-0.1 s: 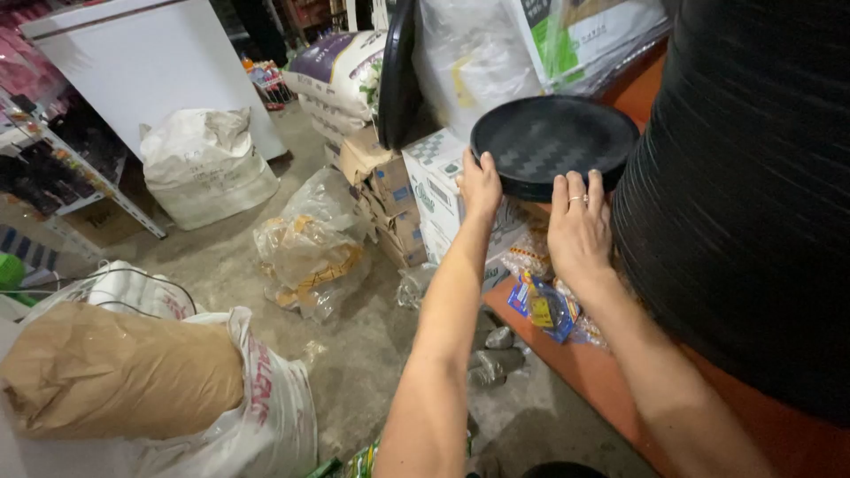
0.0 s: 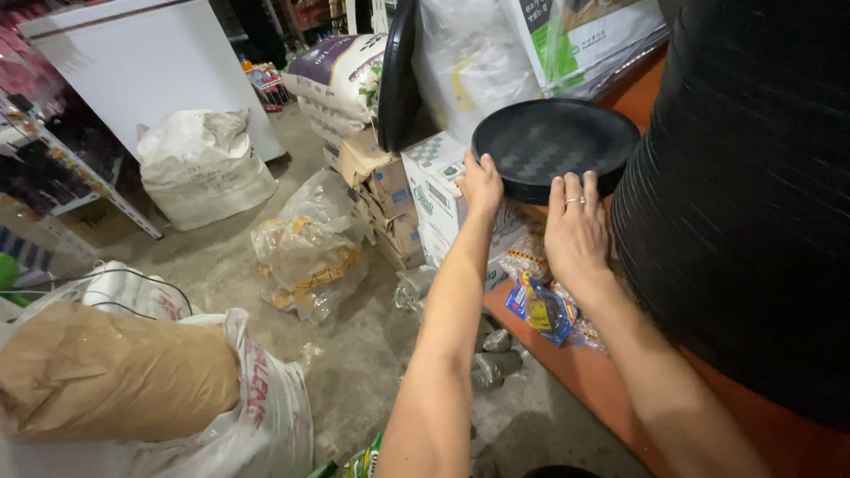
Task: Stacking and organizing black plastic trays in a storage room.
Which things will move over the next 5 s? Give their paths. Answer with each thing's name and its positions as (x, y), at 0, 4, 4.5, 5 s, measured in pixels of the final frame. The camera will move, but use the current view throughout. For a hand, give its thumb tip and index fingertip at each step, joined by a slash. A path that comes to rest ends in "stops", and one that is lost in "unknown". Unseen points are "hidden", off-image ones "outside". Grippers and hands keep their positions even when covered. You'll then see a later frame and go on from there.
round black plastic tray: (555, 141) (558, 168) stops

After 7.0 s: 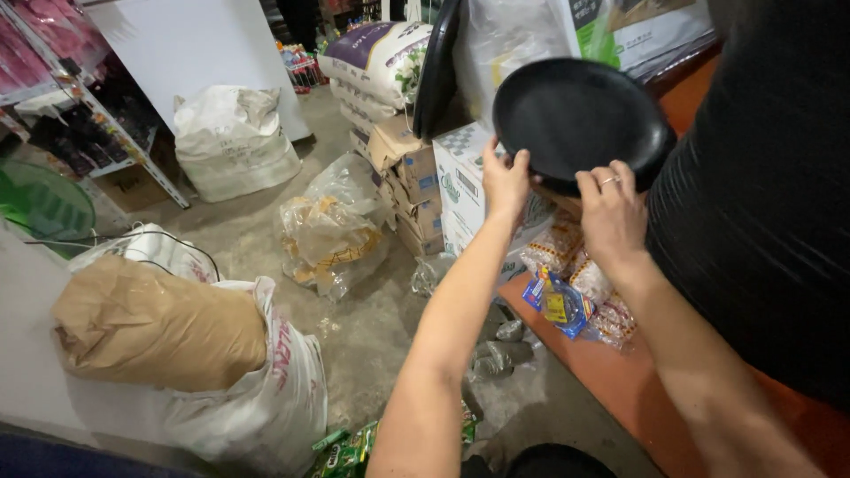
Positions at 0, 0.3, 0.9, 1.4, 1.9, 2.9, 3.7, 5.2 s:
round black plastic tray: (579, 123) (592, 124) (596, 126) (604, 127) (604, 127) (604, 127) (604, 127) hidden
round black plastic tray: (560, 465) (560, 465) (560, 465) (560, 465) outside (570, 462) (535, 200) (597, 126)
left hand: (524, 154)/(498, 137) (531, 149)/(518, 141) (535, 146)/(514, 133) (542, 212)/(523, 192) outside/(531, 464) outside/(488, 452) (455, 232)/(440, 215) (550, 143)/(528, 126)
right hand: (589, 192)/(581, 174) (598, 176)/(591, 156) (589, 187)/(587, 153) (585, 240)/(577, 206) outside outside/(648, 477) (612, 275)/(635, 232) (598, 208)/(632, 171)

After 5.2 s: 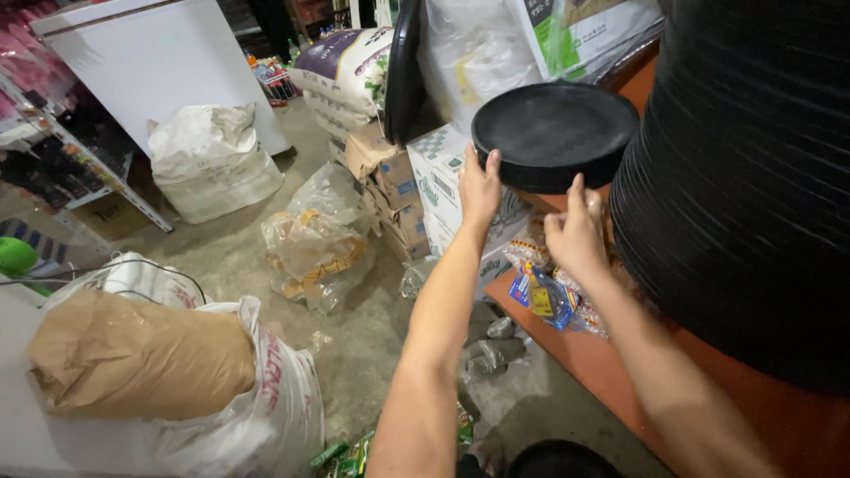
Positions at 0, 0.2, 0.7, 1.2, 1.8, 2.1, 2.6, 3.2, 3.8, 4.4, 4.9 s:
round black plastic tray: (563, 463) (563, 463) outside outside outside outside (522, 399) (546, 204) (593, 142) (613, 150) (642, 271)
left hand: (498, 154)/(477, 138) (511, 215)/(485, 201) outside/(537, 458) outside outside outside/(480, 454) (434, 389)/(407, 338) (483, 216)/(439, 191) (526, 148)/(491, 136) (535, 160)/(498, 144) (563, 329)/(536, 306)
right hand: (553, 218)/(584, 177) (545, 294)/(552, 256) outside/(659, 470) outside outside outside/(651, 467) (614, 395)/(637, 330) (591, 217)/(633, 186) (604, 176)/(655, 162) (591, 218)/(639, 166) (623, 356)/(635, 305)

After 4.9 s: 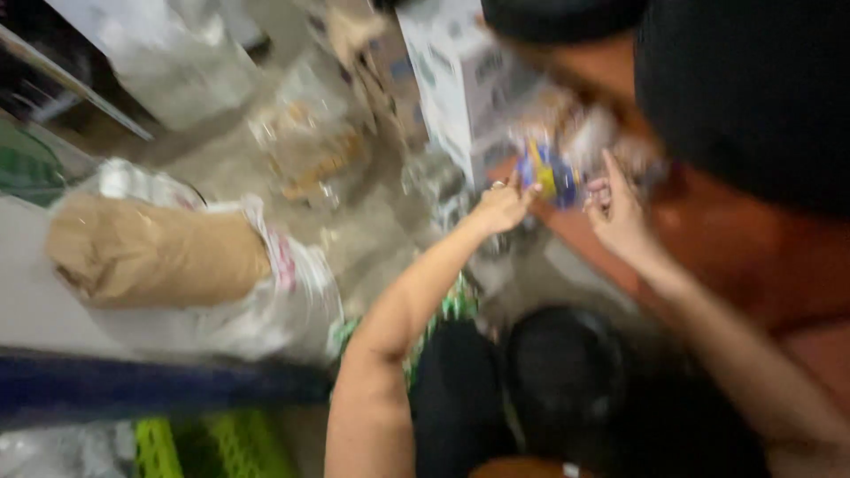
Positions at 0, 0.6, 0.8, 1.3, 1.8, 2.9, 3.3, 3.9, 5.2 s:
round black plastic tray: (564, 365) (551, 360) (549, 376) (541, 356) (488, 234) outside outside hidden hidden
round black plastic tray: hidden hidden hidden hidden (550, 394) (550, 394) (550, 394) (569, 372) (541, 334)
left hand: (539, 186)/(514, 168) (513, 358)/(492, 355) (509, 375)/(495, 379) (488, 362)/(474, 336) (422, 277)/(403, 253) outside outside (539, 338)/(513, 326) (495, 342)/(485, 317)
right hand: (592, 203)/(608, 151) (603, 382)/(609, 387) (598, 402)/(603, 408) (593, 380)/(609, 367) (565, 276)/(578, 245) outside (587, 50)/outside (608, 365)/(621, 358) (593, 366)/(607, 336)

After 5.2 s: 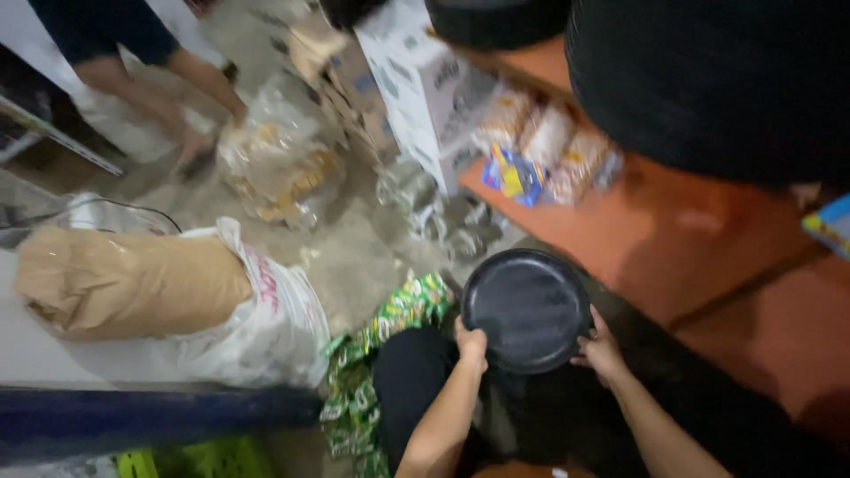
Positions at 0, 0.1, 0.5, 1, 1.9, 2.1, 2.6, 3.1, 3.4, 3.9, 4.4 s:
round black plastic tray: (526, 311) (514, 285) (474, 125) outside outside outside outside outside outside outside hidden
round black plastic tray: hidden hidden (566, 313) (566, 313) (566, 313) (566, 313) (550, 343) (552, 346) (542, 346) (479, 160) outside
left hand: (484, 328)/(472, 306) (472, 313)/(444, 294) (422, 212)/(386, 184) (432, 1)/outside outside (517, 78)/(474, 54) (503, 351)/(486, 341) (511, 359)/(498, 358) (502, 362)/(495, 358) (426, 231)/(398, 211) (427, 13)/outside
right hand: (579, 338)/(589, 308) (572, 313)/(587, 282) (549, 174)/(550, 145) (537, 9)/outside (545, 45)/outside (562, 133)/(558, 89) (599, 363)/(610, 371) (597, 366)/(600, 364) (598, 366)/(598, 351) (556, 207)/(569, 167) outside

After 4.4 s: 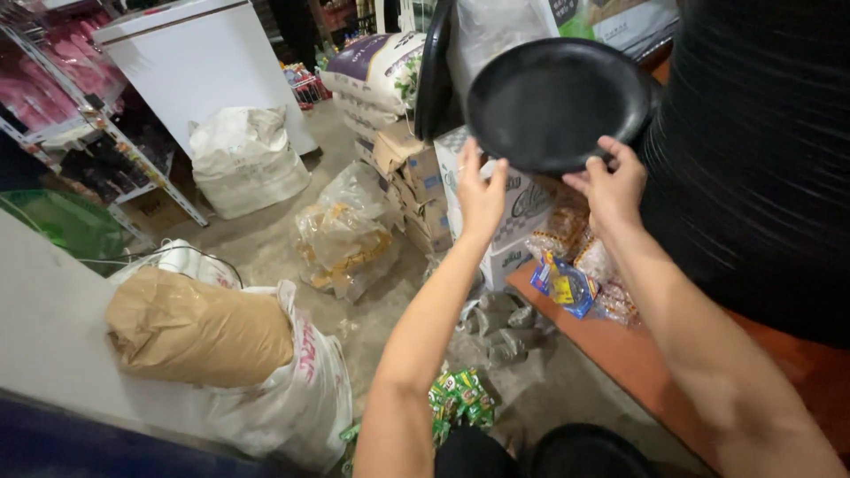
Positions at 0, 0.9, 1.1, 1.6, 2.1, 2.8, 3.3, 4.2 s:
round black plastic tray: (558, 106) (595, 47) (587, 78) (609, 86) stops
round black plastic tray: (588, 455) (588, 455) (588, 455) (588, 455) (588, 455) (581, 447) (585, 445) (518, 131)
left hand: (502, 162)/(471, 138) (530, 137)/(524, 100) (530, 136)/(538, 100) (575, 173)/(553, 129) (556, 414)/(533, 376) (541, 463)/(523, 458) (521, 448)/(513, 449) (441, 178)/(429, 166)
right hand: (588, 161)/(598, 139) (588, 113)/(594, 92) (593, 122)/(597, 122) (600, 183)/(630, 130) outside outside outside (571, 201)/(602, 164)

